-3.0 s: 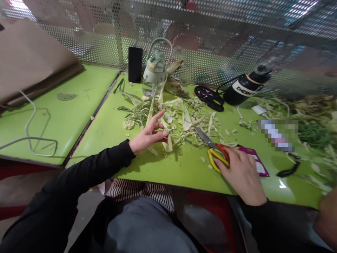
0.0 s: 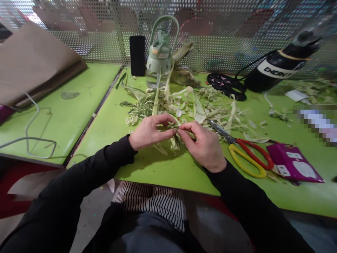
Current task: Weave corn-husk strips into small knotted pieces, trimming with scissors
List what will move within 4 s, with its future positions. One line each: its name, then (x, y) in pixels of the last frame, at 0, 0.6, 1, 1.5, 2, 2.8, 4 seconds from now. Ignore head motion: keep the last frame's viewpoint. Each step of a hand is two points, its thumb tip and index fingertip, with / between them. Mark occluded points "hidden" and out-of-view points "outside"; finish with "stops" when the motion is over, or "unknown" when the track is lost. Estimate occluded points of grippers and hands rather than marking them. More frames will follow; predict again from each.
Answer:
small knotted corn-husk piece: (176, 129) (177, 132) (177, 127) (178, 135) (187, 127) (197, 136) (193, 132)
left hand: (175, 131)/(174, 127) (170, 132)/(174, 130) (173, 126)/(172, 127) (177, 133)/(167, 141) (187, 129)/(183, 126) (195, 128)/(189, 133) (187, 126)/(184, 125)
right hand: (178, 131)/(178, 132) (180, 134)/(178, 137) (180, 127)/(181, 125) (177, 136)/(179, 133) (191, 126)/(190, 122) (208, 136)/(204, 136) (246, 159)/(249, 155)

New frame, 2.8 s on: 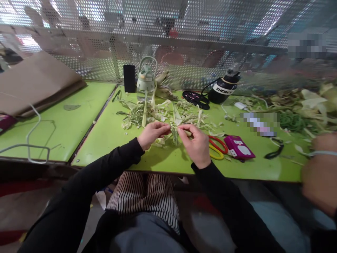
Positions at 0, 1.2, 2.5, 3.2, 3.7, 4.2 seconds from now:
scissors with red and yellow handles: (212, 141) (205, 138) (196, 146) (201, 147) (197, 158) hidden
small knotted corn-husk piece: (174, 130) (171, 128) (167, 121) (165, 123) (163, 123) (165, 120)
left hand: (172, 125)/(169, 129) (167, 124)/(165, 124) (166, 123)/(163, 119) (161, 120)/(160, 113) (162, 124)/(162, 116) (167, 123)/(166, 124)
right hand: (179, 128)/(178, 129) (211, 148)/(212, 145) (195, 146)/(183, 154) (196, 149)/(189, 158) (194, 161)/(188, 167) unknown

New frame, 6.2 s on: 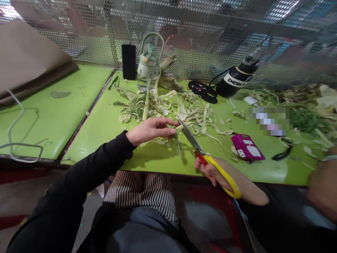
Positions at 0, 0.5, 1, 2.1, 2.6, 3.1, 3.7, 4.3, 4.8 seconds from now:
scissors with red and yellow handles: (204, 157) (204, 155) (204, 156) (204, 122) (207, 119) (203, 117) (193, 117) (214, 132) (214, 132)
small knotted corn-husk piece: (176, 133) (176, 132) (177, 133) (178, 129) (177, 126) (177, 123) (171, 117) (176, 120) (175, 120)
left hand: (176, 132)/(179, 127) (176, 132)/(180, 126) (177, 134)/(181, 126) (170, 122)/(175, 122) (175, 126)/(170, 123) (176, 122)/(171, 125) (170, 120)/(166, 116) (174, 126)/(171, 118) (172, 121)/(166, 119)
right hand: (204, 165)/(197, 169) (204, 165)/(195, 167) (200, 166)/(200, 171) (175, 134)/(187, 131) (183, 124)/(186, 127) (178, 124)/(183, 125) (183, 125)/(189, 123) (176, 121)/(178, 118) (178, 114)/(174, 118)

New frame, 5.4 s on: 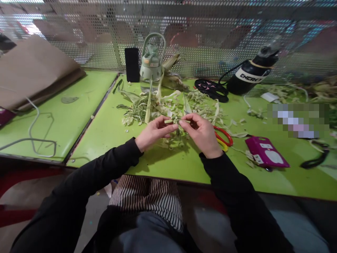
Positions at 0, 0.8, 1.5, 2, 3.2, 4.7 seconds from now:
small knotted corn-husk piece: (176, 123) (176, 127) (175, 124) (176, 125) (175, 128) (182, 112)
left hand: (178, 126)/(171, 122) (174, 124)/(170, 123) (174, 122)/(172, 121) (174, 124)/(172, 121) (172, 119)/(171, 131) (177, 111)/(175, 116)
right hand: (179, 122)/(181, 123) (178, 125)/(178, 122) (177, 122)/(179, 123) (176, 122)/(178, 126) (174, 127)/(175, 123) (187, 112)/(181, 110)

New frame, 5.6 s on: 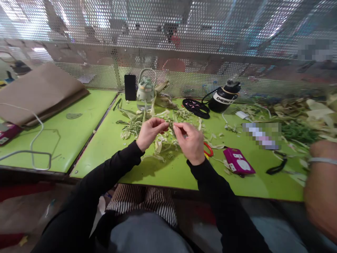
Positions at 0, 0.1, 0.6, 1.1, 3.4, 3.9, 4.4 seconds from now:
small knotted corn-husk piece: (171, 127) (171, 126) (173, 133) (171, 130) (167, 129) (176, 120) (146, 116)
left hand: (170, 123)/(165, 125) (170, 122)/(165, 124) (172, 134)/(169, 126) (168, 128)/(166, 127) (164, 127)/(163, 126) (175, 114)/(175, 110) (143, 117)/(146, 116)
right hand: (175, 127)/(172, 127) (174, 127)/(171, 127) (175, 134)/(173, 134) (172, 128)/(172, 130) unknown

